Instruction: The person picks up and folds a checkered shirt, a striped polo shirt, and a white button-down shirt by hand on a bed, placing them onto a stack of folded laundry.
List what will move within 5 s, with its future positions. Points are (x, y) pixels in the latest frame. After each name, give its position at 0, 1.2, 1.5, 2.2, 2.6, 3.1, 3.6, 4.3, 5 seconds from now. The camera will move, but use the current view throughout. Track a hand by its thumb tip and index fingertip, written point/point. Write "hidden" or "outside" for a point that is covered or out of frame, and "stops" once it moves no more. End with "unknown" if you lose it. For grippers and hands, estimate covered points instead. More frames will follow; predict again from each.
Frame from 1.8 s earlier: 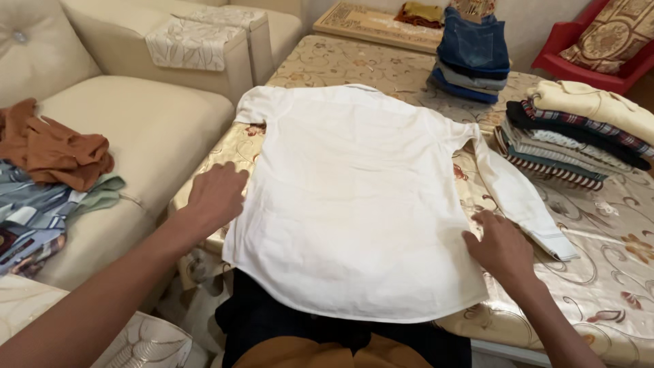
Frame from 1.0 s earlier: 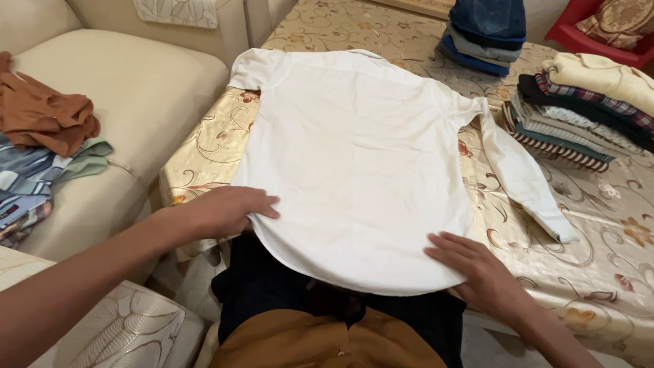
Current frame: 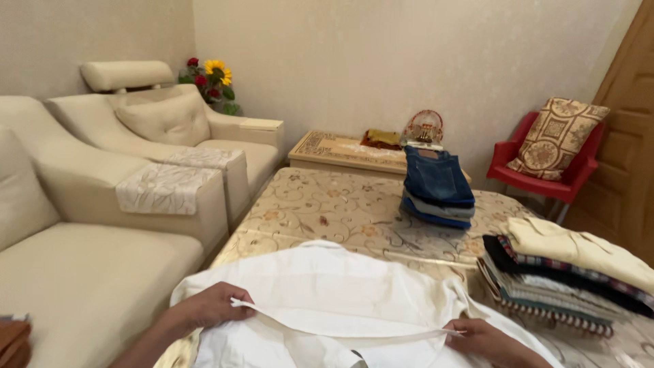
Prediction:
white button-down shirt: (332, 307) (325, 302) (332, 332) outside outside outside outside stops
left hand: (254, 315)/(254, 317) (281, 279)/(278, 258) (284, 299)/(274, 273) (285, 366)/(273, 330) (267, 334)/(256, 301) (264, 341)/(259, 315) (264, 315)/(258, 289) outside/(305, 333) outside/(297, 366)
right hand: (447, 341)/(442, 337) (359, 291)/(361, 278) (375, 317)/(381, 296) (364, 352)/(362, 318) (350, 345)/(352, 328) (346, 338)/(354, 309) (418, 338)/(422, 313) outside/(390, 337) outside

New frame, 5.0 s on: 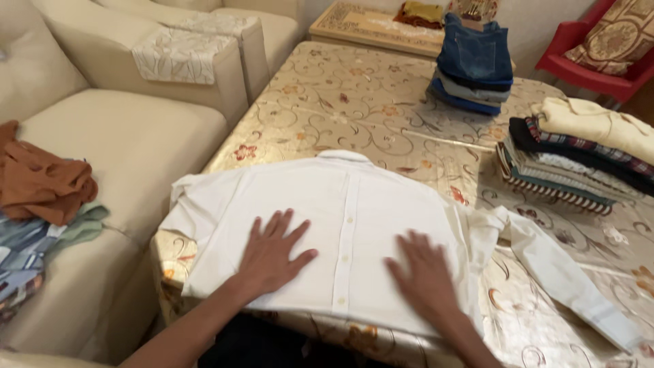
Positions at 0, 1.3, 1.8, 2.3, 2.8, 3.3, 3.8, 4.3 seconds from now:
white button-down shirt: (342, 240) (342, 240) (339, 211) (352, 204) (333, 211) (332, 214) (345, 234) (345, 219)
left hand: (314, 253)/(305, 222) (285, 214)/(279, 188) (188, 201)/(179, 233) (178, 160)/(188, 168) (270, 214)/(275, 196) (269, 208)/(272, 193) (270, 232)/(281, 205) (291, 187)/(292, 171)
right hand: (389, 262)/(402, 237) (405, 221)/(417, 205) (279, 194)/(286, 177) (272, 176)/(280, 163) (304, 147)/(310, 145) (255, 181)/(270, 173) (414, 193)/(410, 192) (367, 199)/(391, 168)

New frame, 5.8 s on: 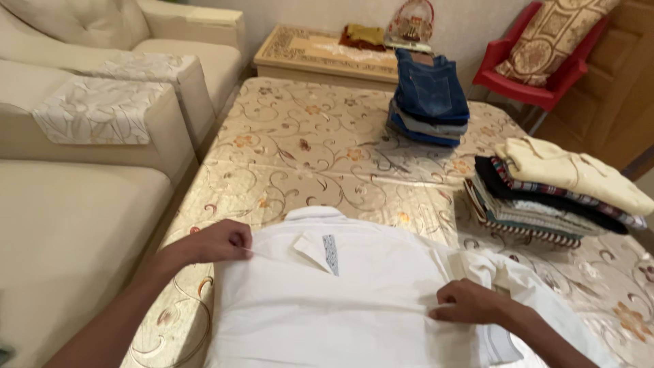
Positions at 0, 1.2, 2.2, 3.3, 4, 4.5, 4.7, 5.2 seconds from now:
white button-down shirt: (342, 302) (333, 304) (346, 330) (369, 302) (369, 302) (369, 302) (373, 311) (369, 297)
left hand: (248, 259)/(243, 253) (243, 266)/(243, 256) (274, 291)/(252, 258) (333, 270)/(320, 238) (293, 271)/(282, 239) (427, 335)/(421, 288) (453, 327)/(442, 287) (457, 283)/(441, 283)
right hand: (431, 314)/(453, 313) (330, 284)/(337, 276) (424, 309)/(440, 283) (348, 267)/(358, 241) (408, 286)/(416, 262) (469, 309)/(477, 291) (505, 318)/(526, 301) (480, 286)/(483, 290)

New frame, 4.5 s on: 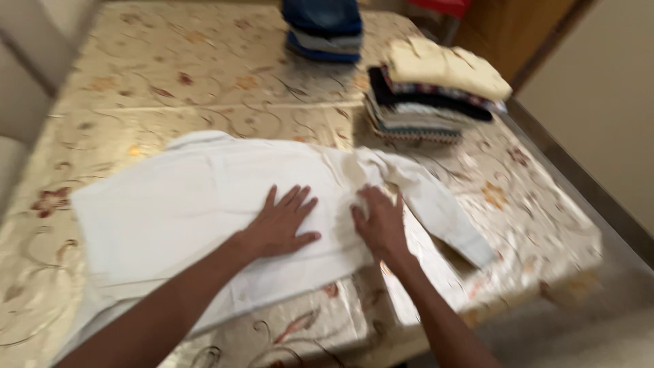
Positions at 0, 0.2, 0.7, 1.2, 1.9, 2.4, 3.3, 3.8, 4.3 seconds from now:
white button-down shirt: (240, 225) (242, 220) (238, 208) (226, 222) (223, 218) (211, 216) (193, 214) (220, 210) (217, 212)
left hand: (317, 237)/(314, 199) (340, 226)/(334, 194) (339, 185)/(330, 190) (174, 195)/(174, 189) (117, 202)/(103, 194) (168, 224)/(158, 193) (88, 199)/(93, 225) (115, 222)/(102, 233) (53, 209)/(35, 194)
right hand: (354, 207)/(361, 190) (385, 210)/(404, 192) (361, 185)/(367, 189) (187, 186)/(192, 195) (248, 193)/(278, 180) (238, 197)/(252, 196) (107, 188)/(122, 168) (120, 227)/(119, 200) (105, 247)/(83, 216)

